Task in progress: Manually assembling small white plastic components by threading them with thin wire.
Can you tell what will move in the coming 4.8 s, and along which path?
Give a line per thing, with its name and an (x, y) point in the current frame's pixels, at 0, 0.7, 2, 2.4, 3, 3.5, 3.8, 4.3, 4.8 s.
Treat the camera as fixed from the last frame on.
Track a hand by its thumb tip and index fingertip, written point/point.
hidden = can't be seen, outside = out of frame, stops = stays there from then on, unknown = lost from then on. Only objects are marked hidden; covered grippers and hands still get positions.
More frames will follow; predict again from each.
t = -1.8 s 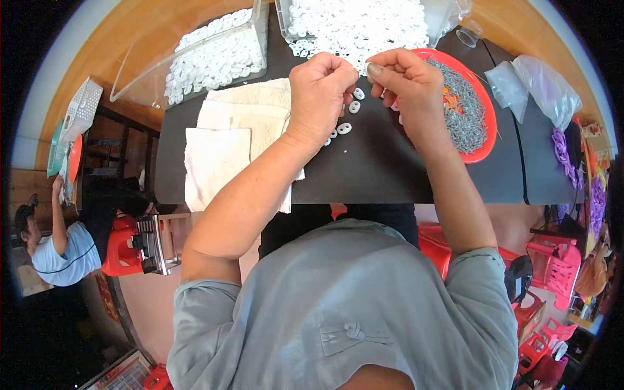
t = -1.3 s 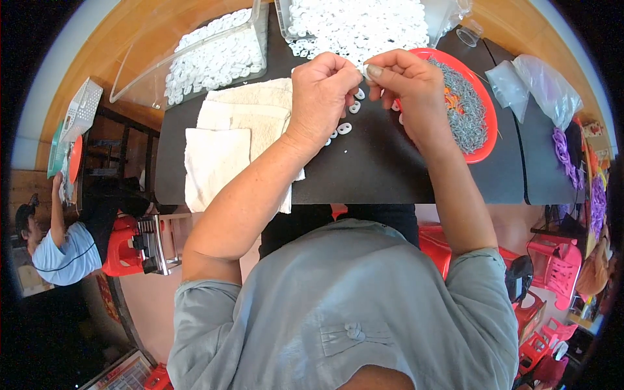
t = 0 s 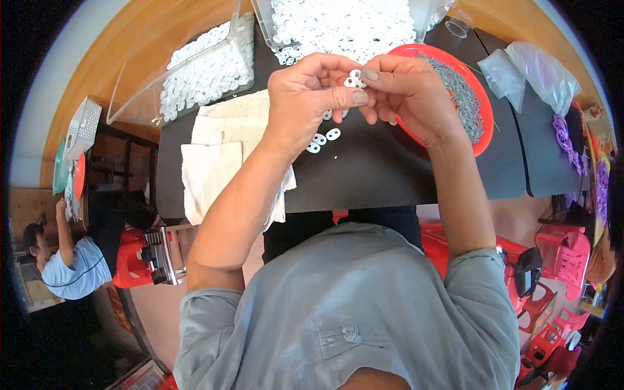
white oval two-hole plastic piece: (356, 77) (351, 91) (248, 19) hidden hidden hidden hidden hidden hidden
left hand: (363, 93)/(359, 69) (365, 98)/(355, 80) (260, 25)/(245, 19) (245, 37)/(238, 35) (308, 80)/(304, 79) (319, 94)/(314, 87) (322, 100)/(316, 95) (320, 112)/(315, 99) (332, 95)/(329, 91)
right hand: (368, 72)/(365, 86) (361, 84)/(365, 98) (382, 152)/(365, 139) outside outside outside outside (430, 102)/(428, 92) (398, 97)/(403, 93)

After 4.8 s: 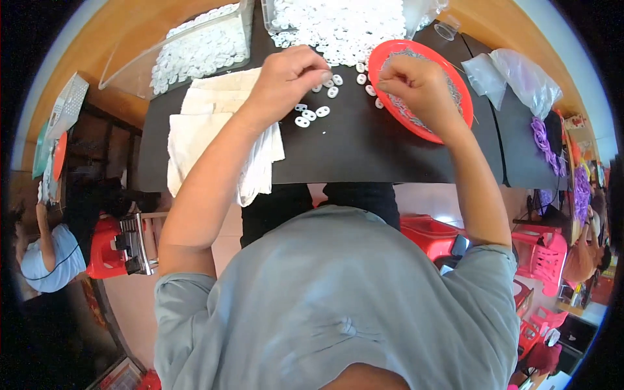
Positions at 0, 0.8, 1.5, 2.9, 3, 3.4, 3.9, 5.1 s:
left hand: (325, 75)/(322, 72) (306, 58)/(307, 67) (308, 326)/(328, 313) (297, 99)/(302, 105) (296, 91)/(301, 88) (296, 104)/(300, 99) (301, 106)/(298, 101) (316, 48)/(316, 50)
right hand: (386, 83)/(391, 80) (320, 64)/(323, 60) (330, 43)/(331, 41) (337, 39)/(337, 39) (335, 38)/(335, 38) (336, 37)/(336, 38) (335, 41)/(334, 39) (324, 48)/(323, 52)

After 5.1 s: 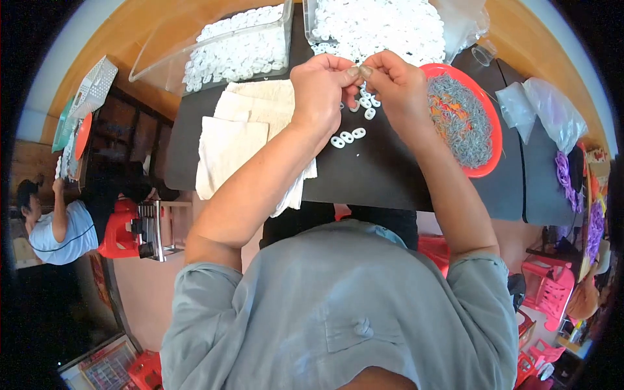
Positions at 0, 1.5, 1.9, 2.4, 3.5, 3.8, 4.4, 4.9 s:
white oval two-hole plastic piece: (358, 66) (355, 72) (344, 64) hidden (352, 52) (349, 52) (360, 61) (360, 62)
white oval two-hole plastic piece: hidden hidden hidden hidden (336, 86) (338, 82) (383, 58) (379, 60)
left hand: (357, 68)/(356, 70) (358, 77)/(354, 86) (344, 57)/(344, 63) (345, 54)/(348, 59) (343, 52)/(349, 54) (341, 54)/(349, 57) (358, 62)/(357, 67) (358, 65)/(357, 70)
right hand: (365, 70)/(363, 72) (366, 73)/(366, 72) (372, 76)/(365, 68) (368, 97)/(358, 92) (336, 94)/(336, 87) (347, 83)/(345, 83) (389, 56)/(380, 63) (384, 59)/(377, 63)

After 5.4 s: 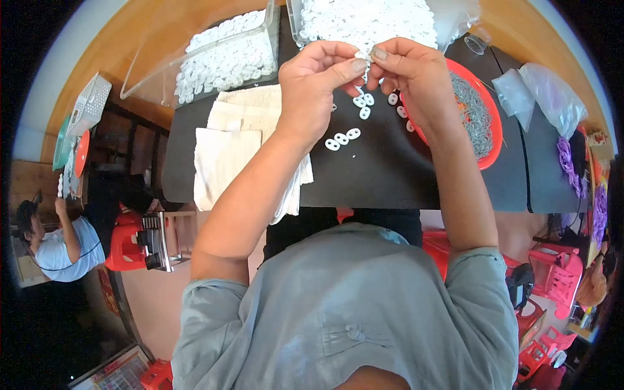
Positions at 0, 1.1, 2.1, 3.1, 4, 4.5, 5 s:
white oval two-hole plastic piece: (362, 57) (361, 77) (358, 58) (353, 61) (340, 53) (345, 57) (351, 59)
white oval two-hole plastic piece: (371, 53) (366, 75) (369, 53) (359, 61) (365, 54) (365, 56) (360, 60)
left hand: (359, 61)/(357, 55) (378, 90)/(366, 70) (353, 59)/(352, 58) (347, 67)/(346, 79) (338, 56)/(342, 66) (345, 61)/(342, 73) (348, 64)/(346, 76)
right hand: (376, 50)/(370, 59) (372, 69)/(372, 88) (373, 50)/(370, 59) (363, 57)/(360, 70) (372, 49)/(366, 59) (372, 49)/(366, 59) (365, 55)/(363, 66)

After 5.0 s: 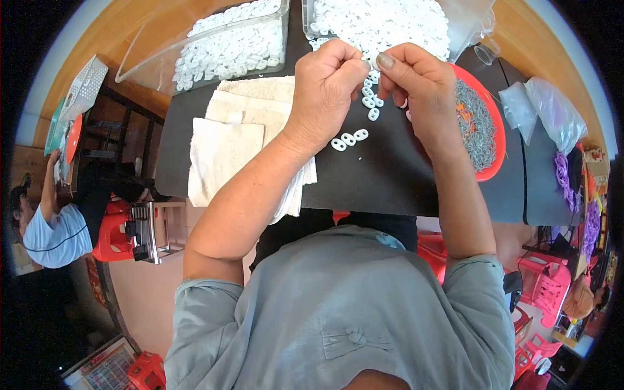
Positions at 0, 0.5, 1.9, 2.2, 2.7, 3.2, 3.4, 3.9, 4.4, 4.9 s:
white oval two-hole plastic piece: (367, 58) (370, 57) hidden hidden hidden hidden hidden (408, 112) (395, 96) (393, 98)
white oval two-hole plastic piece: (375, 61) (376, 58) (391, 142) (388, 144) (391, 136) (390, 135) (389, 133) (409, 110) (397, 95) (394, 98)
left hand: (363, 64)/(360, 76) (367, 61)/(367, 72) (379, 60)/(370, 66) (380, 60)/(372, 66) (384, 67)/(375, 70) (386, 69)/(378, 70) (385, 68)/(377, 69) (406, 122)/(408, 105) (399, 111)/(395, 94) (402, 111)/(394, 92)
right hand: (382, 57)/(378, 68) (382, 56)/(378, 68) (398, 144)/(401, 144) (393, 145)/(399, 146) (394, 135)/(406, 134) (394, 137)/(401, 135) (394, 135)/(400, 133) (417, 107)/(416, 122) (407, 92)/(408, 109) (406, 93)/(397, 101)

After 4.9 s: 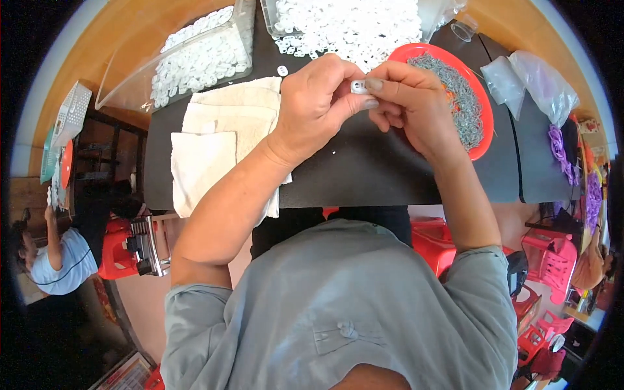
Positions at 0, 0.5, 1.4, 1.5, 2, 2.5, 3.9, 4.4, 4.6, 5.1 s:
small tangle of grey wire loops: hidden hidden hidden hidden hidden (418, 79) (407, 87) (417, 91) (413, 89) (412, 87)
left hand: (371, 99)/(359, 81) outside (314, 95)/(314, 95) (318, 96)/(317, 93) (325, 103)/(319, 95) (359, 89)/(357, 84) (385, 97)/(384, 90) (412, 88)/(407, 90) (406, 80)/(406, 89) (408, 85)/(403, 93)
right hand: (372, 79)/(364, 89) (412, 52)/(398, 57) (424, 51)/(422, 55) (429, 60)/(431, 59) (424, 80)/(427, 71) (425, 78)/(428, 74) (424, 87)/(413, 71) (430, 89)/(420, 74) (428, 92)/(417, 75) (425, 86)/(416, 67)

